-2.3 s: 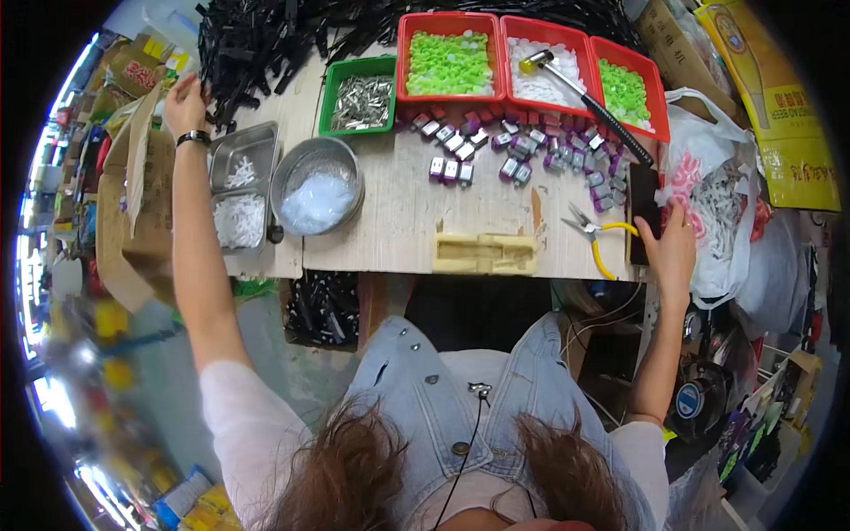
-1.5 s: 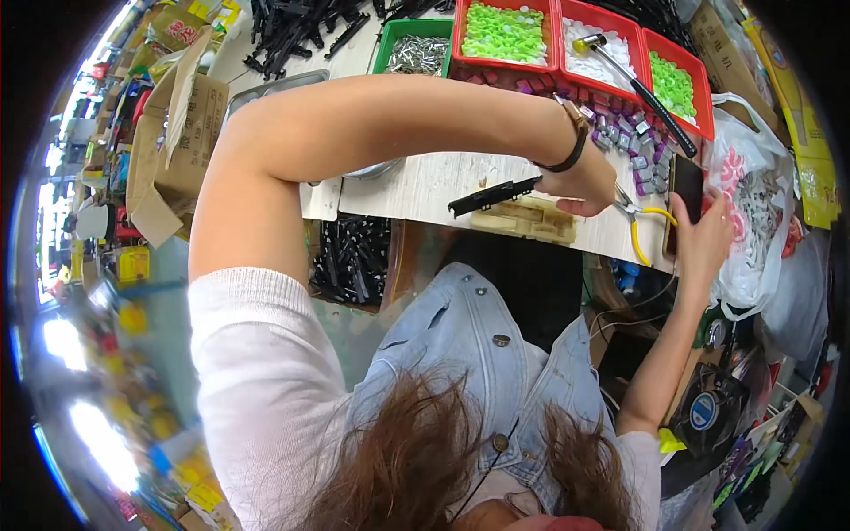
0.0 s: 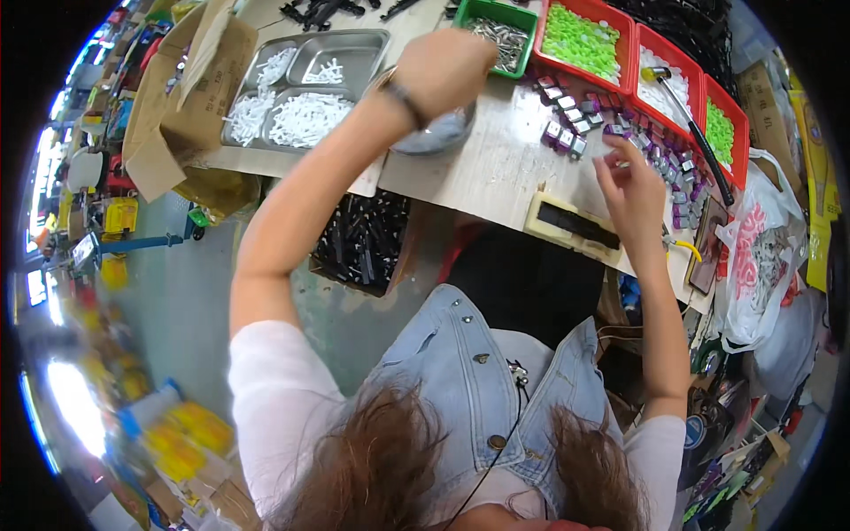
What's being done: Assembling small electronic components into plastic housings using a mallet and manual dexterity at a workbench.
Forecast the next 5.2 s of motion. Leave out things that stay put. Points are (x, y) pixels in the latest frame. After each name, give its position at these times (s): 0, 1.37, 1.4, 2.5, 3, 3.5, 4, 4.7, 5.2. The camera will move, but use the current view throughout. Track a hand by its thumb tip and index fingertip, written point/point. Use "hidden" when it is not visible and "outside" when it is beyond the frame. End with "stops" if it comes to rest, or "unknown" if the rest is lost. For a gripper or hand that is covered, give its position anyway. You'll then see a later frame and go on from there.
small green plastic gear: hidden hidden hidden hidden (600, 194) (575, 219) (565, 248) (570, 232) (573, 222)
left hand: (475, 67)/(476, 70) (502, 41)/(496, 36) (501, 41)/(495, 37) (535, 110)/(534, 110) (585, 215)/(585, 211) (557, 232)/(556, 230) (546, 242)/(543, 240) (535, 247)/(537, 239) (556, 243)/(565, 234)
right hand: (598, 162)/(606, 151) (552, 220)/(556, 202) (551, 220)/(555, 202) (598, 44)/(596, 35) (605, 200)/(598, 181) (575, 222)/(571, 205) (568, 242)/(567, 226) (578, 252)/(584, 237) (585, 226)/(589, 217)

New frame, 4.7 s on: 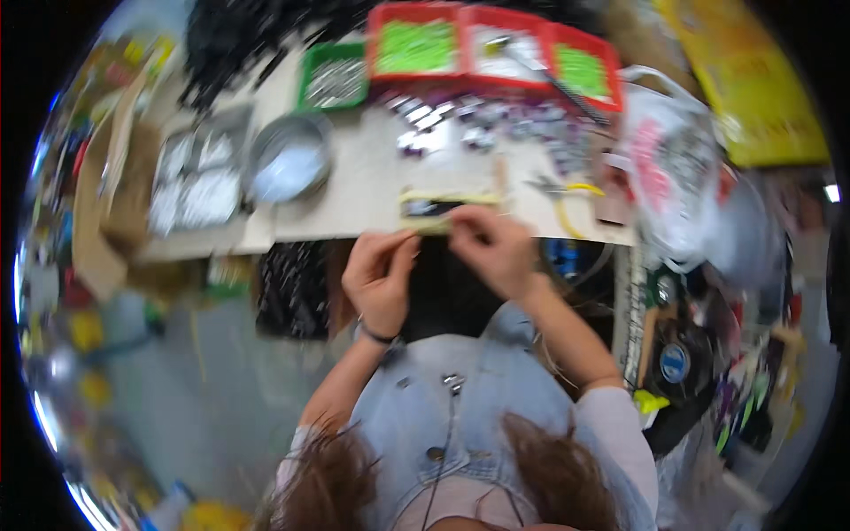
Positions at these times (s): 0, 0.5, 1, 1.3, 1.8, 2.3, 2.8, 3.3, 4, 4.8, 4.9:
small white plastic gear: hidden hidden hidden hidden hidden (424, 200) (431, 199) (477, 201) (463, 203) (450, 205) hidden
left hand: (412, 243)/(410, 235) (437, 234)/(438, 222) (434, 241)/(442, 229) (419, 222)/(425, 212) (405, 216)/(408, 203) (420, 211)/(421, 206) (421, 205)/(426, 202) (469, 215)/(472, 213) (413, 234)/(408, 237) (451, 232)/(448, 224) (448, 235)/(447, 224)
right hand: (457, 233)/(457, 217) (463, 208)/(460, 198) (505, 95)/(506, 83) (505, 57)/(503, 53) (505, 55)/(504, 52) (437, 206)/(431, 191) (446, 203)/(443, 191) (487, 206)/(485, 195) (443, 231)/(442, 216) (466, 216)/(465, 199) (458, 219)/(463, 196)

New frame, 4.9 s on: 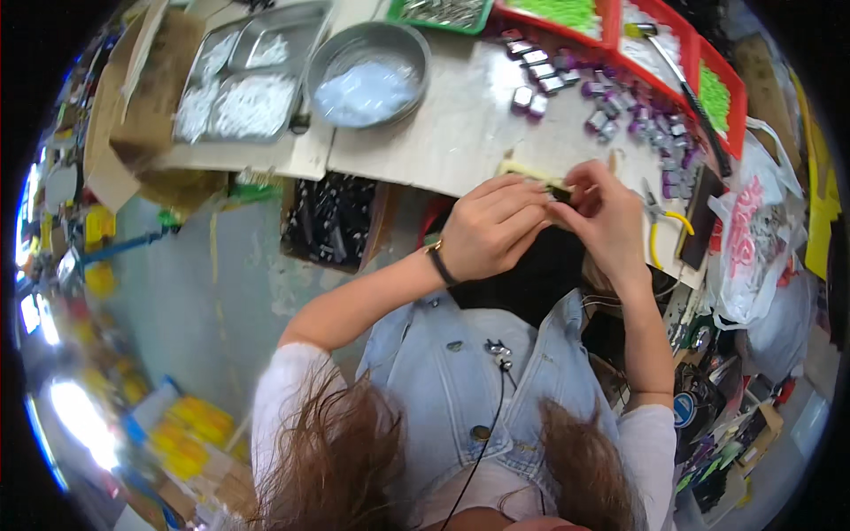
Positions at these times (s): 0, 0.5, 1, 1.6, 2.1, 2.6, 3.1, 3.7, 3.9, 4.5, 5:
small green plastic gear: hidden hidden hidden (550, 249) (563, 236) hidden hidden (526, 291) (529, 287) (539, 259) (563, 194)
left hand: (538, 222)/(542, 212) (520, 217)/(536, 209) (506, 214)/(515, 200) (528, 251)/(527, 251) (540, 241)/(542, 233) (535, 256)/(551, 247) (524, 269)/(540, 241) (526, 299)/(536, 265) (530, 293)/(539, 261) (538, 267)/(542, 243) (545, 235)/(557, 194)
right hand: (553, 206)/(566, 183) (695, 102)/(695, 86) (716, 99)/(720, 99) (549, 259)/(562, 250) (565, 259)/(578, 248) (568, 281)/(574, 261) (536, 273)/(545, 263) (541, 294)/(544, 283) (557, 290)/(553, 284) (557, 262)/(558, 250) (579, 201)/(577, 194)

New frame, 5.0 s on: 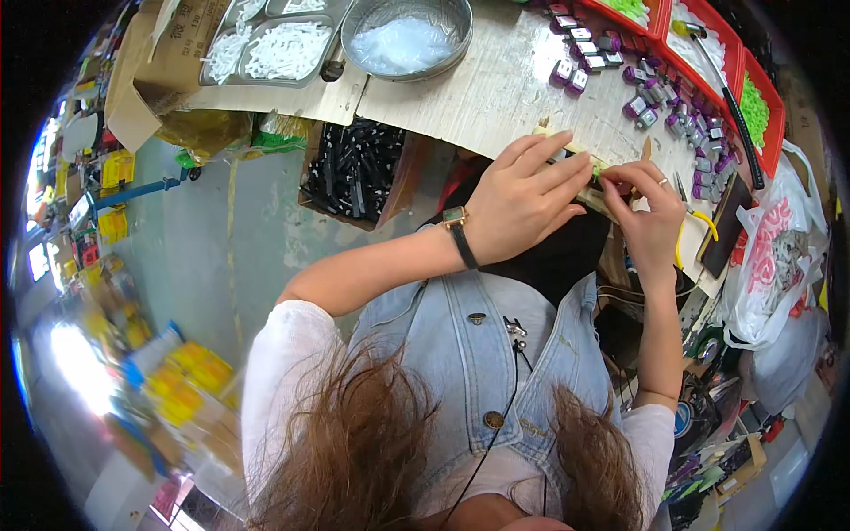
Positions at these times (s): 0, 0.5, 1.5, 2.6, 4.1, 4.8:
small grey plastic strip: hidden hidden hidden (735, 190) (623, 189) hidden
left hand: (572, 211)/(590, 170) (553, 201)/(572, 141) (302, 2)/outside (416, 53)/(415, 44) (583, 179)/(580, 160) (575, 185)/(594, 177)
right hand: (611, 182)/(610, 175) (600, 187)/(606, 177) (773, 226)/(775, 226) (745, 207)/(742, 183) (643, 201)/(640, 200) (666, 164)/(682, 156)

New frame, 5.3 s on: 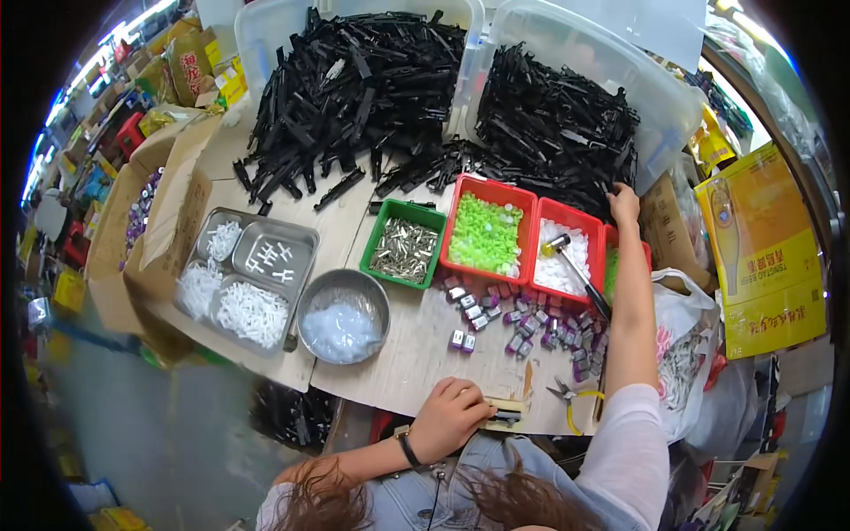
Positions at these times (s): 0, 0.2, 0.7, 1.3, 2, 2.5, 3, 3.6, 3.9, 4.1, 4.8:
small mallet with yellow head and black handle: (584, 281) (584, 281) (584, 281) (584, 281) (584, 281) (612, 333) (555, 431) (514, 434) (591, 279) (576, 288) (589, 289)
long black plastic housing: (497, 416) (497, 416) (497, 416) (497, 416) (497, 416) (497, 416) (497, 416) (497, 416) (470, 399) (461, 401) (421, 408)
flat black plastic housing cover: hidden hidden hidden (510, 372) (483, 397) (492, 395) (492, 395) (492, 395) (473, 383) (462, 386) (416, 392)
left hand: (485, 421)/(493, 408) (488, 417)/(498, 394) (432, 402)/(433, 393) (484, 394)/(496, 373) (456, 407)/(477, 392) (461, 412)/(486, 388) (462, 409)/(488, 387) (469, 412)/(463, 379) (519, 436)/(537, 407) (524, 422)/(527, 409) (409, 398)/(422, 393)
right hand: (610, 193)/(618, 183) (610, 202)/(617, 187) (605, 180)/(604, 182) (519, 395)/(525, 371) (505, 402)/(512, 380) (599, 386)/(604, 374) (546, 457)/(550, 453) (527, 444)/(532, 440) (592, 301)/(598, 291) (584, 302)/(591, 288) (576, 379)/(571, 376)

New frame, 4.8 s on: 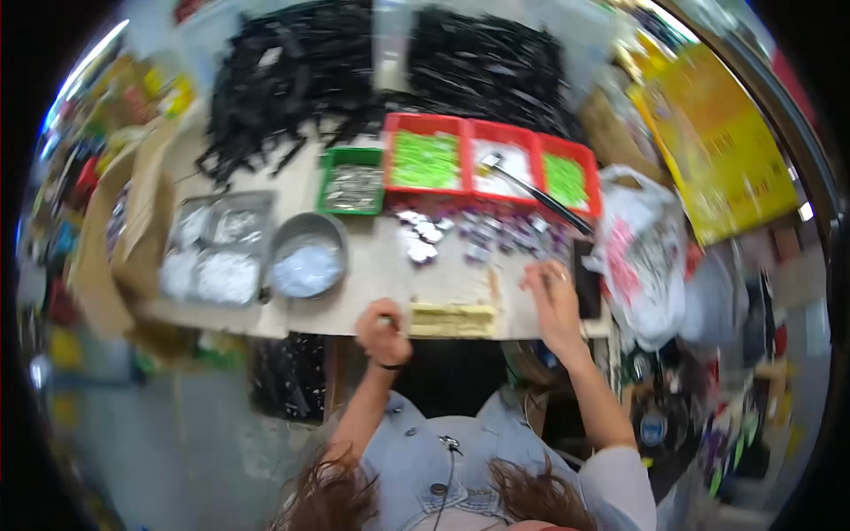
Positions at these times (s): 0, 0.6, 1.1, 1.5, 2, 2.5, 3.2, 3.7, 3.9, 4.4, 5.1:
yellow-handled pliers: hidden hidden hidden (390, 330) (539, 306) (511, 276) (537, 295) stops
long black plastic housing: (386, 323) (421, 326) (419, 328) hidden hidden hidden hidden hidden hidden hidden hidden
flat black plastic housing cover: (386, 320) (433, 305) (444, 305) hidden hidden hidden hidden hidden hidden hidden hidden
small silver and purple motor: hidden hidden hidden hidden hidden hidden hidden hidden hidden (462, 275) (433, 317)
left hand: (375, 318)/(391, 317) (422, 324)/(415, 309) (415, 332)/(425, 329) (299, 378)/(301, 374) (250, 237)/(245, 227) (300, 136)/(294, 117) (450, 311)/(439, 307) (377, 216)/(373, 211) (352, 195)/(352, 191) stops
right hand: (537, 273)/(533, 274) (464, 320)/(462, 311) (461, 318)/(451, 310) (408, 316)/(408, 308) (539, 304)/(545, 290) (499, 278)/(497, 265) (491, 255)/(487, 238) (491, 265)/(486, 255) (483, 266)/(483, 251) (459, 289)/(456, 271) (446, 196)/(443, 182)

